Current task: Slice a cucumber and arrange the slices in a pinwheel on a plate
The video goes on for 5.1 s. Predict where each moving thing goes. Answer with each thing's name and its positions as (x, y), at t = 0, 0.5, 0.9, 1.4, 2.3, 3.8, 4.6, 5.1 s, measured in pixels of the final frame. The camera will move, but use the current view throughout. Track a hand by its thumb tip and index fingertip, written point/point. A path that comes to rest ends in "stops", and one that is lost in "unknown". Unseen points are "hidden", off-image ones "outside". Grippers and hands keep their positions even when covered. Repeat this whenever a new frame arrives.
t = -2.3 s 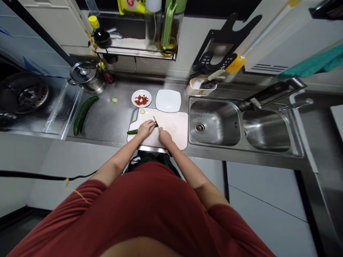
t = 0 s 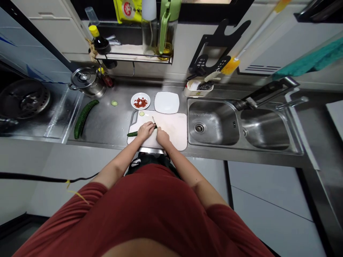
kitchen knife with black handle: (156, 127) (159, 131) (160, 134) (166, 132) (172, 134) (175, 131) (172, 131) (165, 127)
thin cucumber slice: hidden hidden hidden (161, 127) (162, 126) (145, 114) stops
left hand: (154, 127)/(156, 126) (154, 127)/(156, 126) (154, 127)/(156, 126) (154, 128)/(155, 124) (161, 126)/(162, 124) (142, 116)/(143, 114) (142, 116)/(142, 112) (151, 124)/(152, 123)
right hand: (160, 135)/(158, 132) (163, 140)/(161, 137) (165, 143)/(163, 140) (171, 140)/(169, 137) (173, 136)/(171, 133) (179, 138)/(177, 134) (177, 137)/(176, 133) (168, 134)/(168, 134)

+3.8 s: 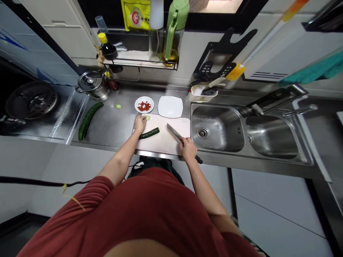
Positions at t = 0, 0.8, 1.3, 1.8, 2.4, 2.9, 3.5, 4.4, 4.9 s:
kitchen knife with black handle: (178, 136) (175, 135) (168, 131) (163, 133) (162, 134) (163, 136) (161, 134) stops
left hand: (145, 120)/(146, 118) (145, 119)/(145, 116) (154, 128)/(155, 127) (157, 131)/(158, 129) stops
right hand: (182, 143)/(180, 139) (180, 142)/(179, 138) (171, 139)/(171, 138) (166, 140)/(166, 139) (167, 143)/(165, 140) (167, 145)/(165, 142) (166, 142)/(164, 138) (167, 143)/(164, 140) (165, 140)/(163, 137)

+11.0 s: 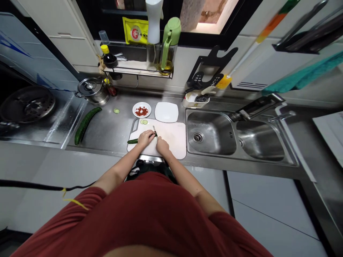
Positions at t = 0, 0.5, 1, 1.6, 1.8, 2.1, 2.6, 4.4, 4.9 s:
kitchen knife with black handle: (156, 136) (158, 139) (159, 142) (157, 136) (156, 135) (157, 138) (161, 144) (170, 140) (172, 140)
thin cucumber slice: hidden hidden hidden hidden hidden hidden hidden (159, 126) (148, 123)
left hand: (154, 135)/(155, 134) (154, 135)/(155, 134) (154, 135)/(156, 133) (154, 135)/(156, 134) (154, 135)/(156, 134) (154, 135)/(155, 133) (154, 135)/(156, 133) (159, 127)/(157, 128) (148, 124)/(147, 125)
right hand: (159, 144)/(158, 141) (161, 148)/(160, 145) (162, 152)/(161, 148) (160, 145)/(159, 142) (160, 143)/(159, 140) (161, 145)/(159, 142) (165, 153)/(163, 150) (177, 145)/(174, 138) (179, 147)/(177, 140)

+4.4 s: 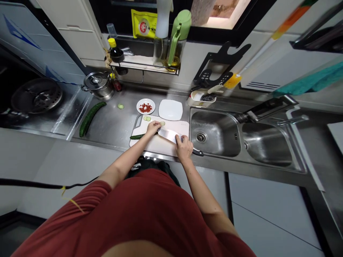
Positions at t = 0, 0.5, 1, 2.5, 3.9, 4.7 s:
kitchen knife with black handle: (173, 138) (175, 138) (176, 139) (167, 133) (162, 137) (160, 134)
thin cucumber slice: (162, 124) (152, 120) stops
left hand: (162, 125)/(161, 125) (151, 121)/(150, 122) (149, 120)/(148, 119) (155, 131)/(156, 130) (157, 132)/(159, 131) (157, 132)/(158, 131)
right hand: (179, 143)/(177, 136) (181, 145)/(180, 138) (182, 146)/(181, 139) (170, 140)/(169, 140) (165, 146)/(164, 142) (164, 142)/(162, 139)

